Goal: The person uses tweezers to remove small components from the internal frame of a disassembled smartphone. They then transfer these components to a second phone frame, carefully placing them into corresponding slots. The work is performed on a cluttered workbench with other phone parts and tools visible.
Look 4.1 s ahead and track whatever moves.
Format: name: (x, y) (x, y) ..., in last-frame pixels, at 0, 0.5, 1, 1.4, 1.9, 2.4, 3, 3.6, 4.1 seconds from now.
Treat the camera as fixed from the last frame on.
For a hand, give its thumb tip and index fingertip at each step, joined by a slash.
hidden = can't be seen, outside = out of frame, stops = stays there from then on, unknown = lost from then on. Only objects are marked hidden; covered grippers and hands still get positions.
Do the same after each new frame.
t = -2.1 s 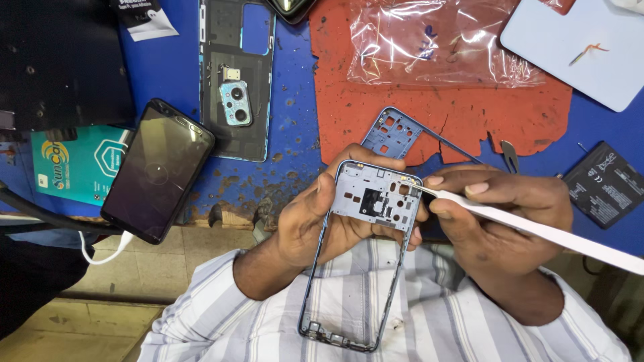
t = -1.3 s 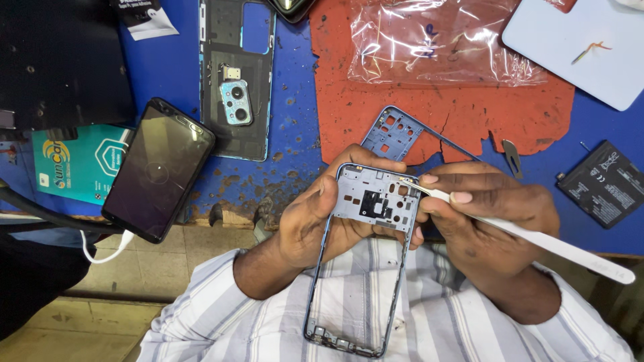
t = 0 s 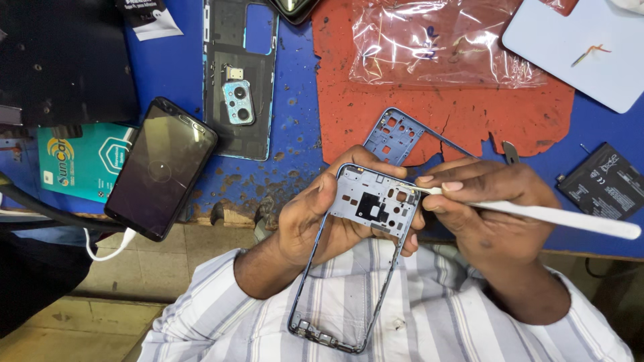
blue phone midframe with black patch: (368, 218) (369, 218) (370, 218) (371, 218) (369, 215) (372, 216) (375, 216) (379, 216) (382, 218)
long metal tweezers: (521, 210) (532, 193) (529, 209) (519, 228) (510, 240) (493, 260) (486, 259) (505, 233) (488, 258)
left hand: (322, 175)/(386, 185) (324, 174)/(387, 186) (324, 174)/(387, 183) (325, 175)/(392, 183) (324, 175)/(390, 180) (320, 174)/(390, 173) (323, 175)/(394, 170) (325, 186)/(393, 168) (338, 193)/(392, 171)
right hand: (435, 200)/(462, 186) (444, 192)/(469, 171) (434, 194)/(487, 175) (425, 204)/(455, 194) (413, 213)/(441, 195) (415, 211)/(428, 200) (408, 212)/(424, 203) (421, 211)/(454, 195) (404, 207)/(433, 193)

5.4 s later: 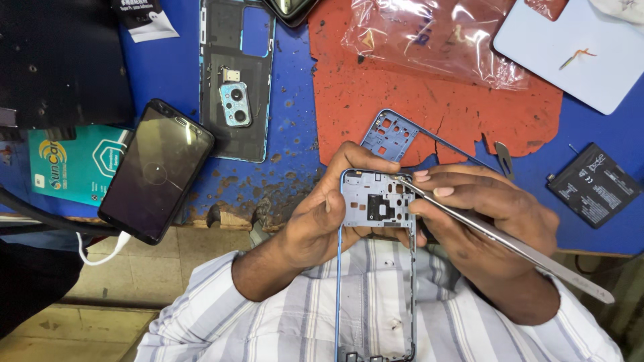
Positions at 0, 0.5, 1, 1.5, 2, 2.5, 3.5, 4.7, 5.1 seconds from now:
long metal tweezers: (505, 239) (497, 255) (495, 260) (518, 243) (517, 251) (510, 259) (493, 265) (515, 233) (518, 233)
left hand: (332, 195)/(387, 169) (326, 194)/(384, 177) (327, 194)/(387, 178) (327, 197)/(387, 172) (318, 205)/(385, 178) (319, 214)/(383, 182) (322, 199)/(382, 181) (320, 192)/(385, 184) (320, 192)/(385, 183)
right hand: (414, 207)/(455, 194) (404, 211)/(432, 195) (406, 211)/(433, 200) (420, 212)/(457, 195) (417, 221)/(456, 209) (406, 223)/(448, 209) (404, 221)/(440, 205) (420, 208)/(448, 195) (414, 207)/(437, 193)

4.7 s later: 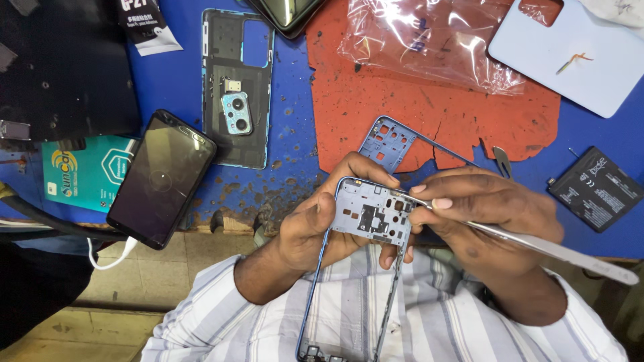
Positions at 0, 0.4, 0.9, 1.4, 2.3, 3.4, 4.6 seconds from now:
blue phone midframe with black patch: (367, 228) (368, 229) (368, 228) (371, 228) (372, 231) (371, 226) (383, 225)
long metal tweezers: (514, 237) (517, 237) (508, 241) (521, 229) (515, 234) (546, 214) (523, 257)
left hand: (319, 198)/(384, 189) (319, 197)/(385, 188) (320, 194)/(385, 187) (321, 200)/(384, 189) (323, 200)/(387, 189) (322, 211)/(379, 177) (341, 234)/(384, 174)
right hand: (419, 213)/(447, 200) (413, 211)/(435, 198) (412, 211)/(436, 197) (416, 209)/(441, 195) (419, 208)/(440, 198) (469, 197)/(479, 187) (423, 202)/(457, 197)

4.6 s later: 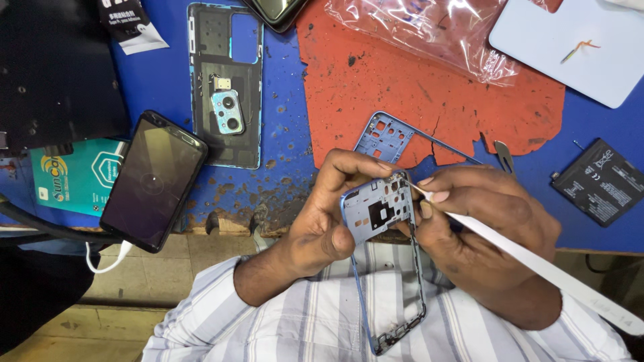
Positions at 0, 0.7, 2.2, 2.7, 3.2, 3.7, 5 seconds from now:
long metal tweezers: (525, 256) (535, 228) (546, 205) (544, 211) (547, 187) (524, 269) (547, 189)
left hand: (337, 236)/(381, 171) (321, 228)/(380, 173) (329, 221)/(382, 170) (318, 222)/(382, 178) (318, 222)/(381, 176) (319, 219)/(381, 173) (323, 224)/(388, 178)
right hand: (422, 199)/(456, 195) (442, 204)/(469, 190) (473, 192)/(512, 176) (471, 202)/(489, 192) (481, 189)/(500, 180) (448, 200)/(467, 201) (465, 199)/(497, 184)

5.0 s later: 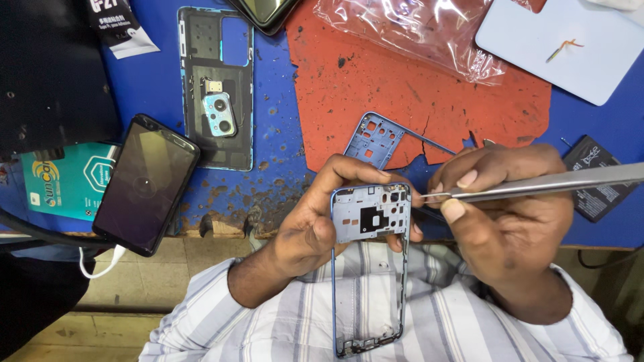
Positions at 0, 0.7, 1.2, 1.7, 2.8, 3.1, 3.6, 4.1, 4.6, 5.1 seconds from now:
long metal tweezers: (536, 185) (534, 207) (535, 201) (534, 201) (493, 266) (492, 268) (530, 247) (524, 252) (521, 269) (527, 262)
left hand: (317, 224)/(381, 177) (318, 226)/(377, 179) (321, 226)/(378, 181) (324, 229)/(379, 184) (313, 217)/(367, 182) (311, 218)/(372, 182) (320, 222)/(377, 184) (329, 230)/(378, 191) (317, 228)/(379, 191) (308, 224)/(374, 189)
right hand: (457, 197)/(488, 180) (430, 194)/(474, 178) (434, 193)/(484, 174) (434, 194)/(489, 179) (406, 216)/(433, 204) (408, 221)/(436, 207) (429, 217)/(459, 203) (416, 218)/(443, 207) (419, 216)/(438, 212) (425, 220)/(455, 206)

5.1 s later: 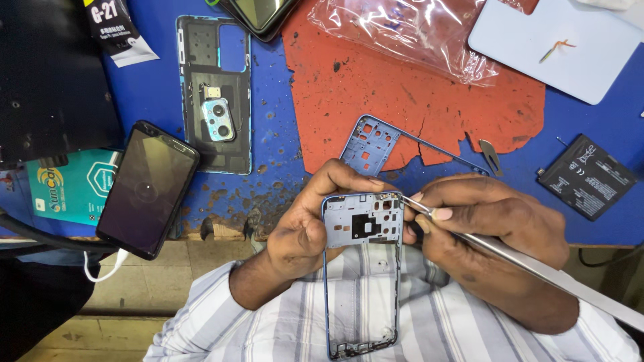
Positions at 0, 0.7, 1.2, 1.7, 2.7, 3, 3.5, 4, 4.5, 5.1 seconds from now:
long metal tweezers: (523, 261) (528, 234) (521, 273) (526, 222) (527, 238) (528, 204) (528, 228) (527, 200) (528, 179) (528, 237)
left hand: (306, 226)/(372, 190) (313, 220)/(381, 182) (322, 226)/(370, 190) (328, 234)/(379, 194) (328, 228)/(371, 193) (325, 228)/(382, 191) (320, 222)/(371, 185) (328, 229)/(382, 194) (325, 227)/(382, 198) (334, 222)/(375, 192)
right hand: (423, 221)/(451, 206) (417, 205)/(472, 191) (400, 221)/(443, 209) (419, 204)/(454, 194) (406, 212)/(447, 201) (427, 203)/(447, 192) (414, 206)/(452, 197) (418, 204)/(451, 199) (428, 202)/(452, 196) (415, 210)/(452, 204)

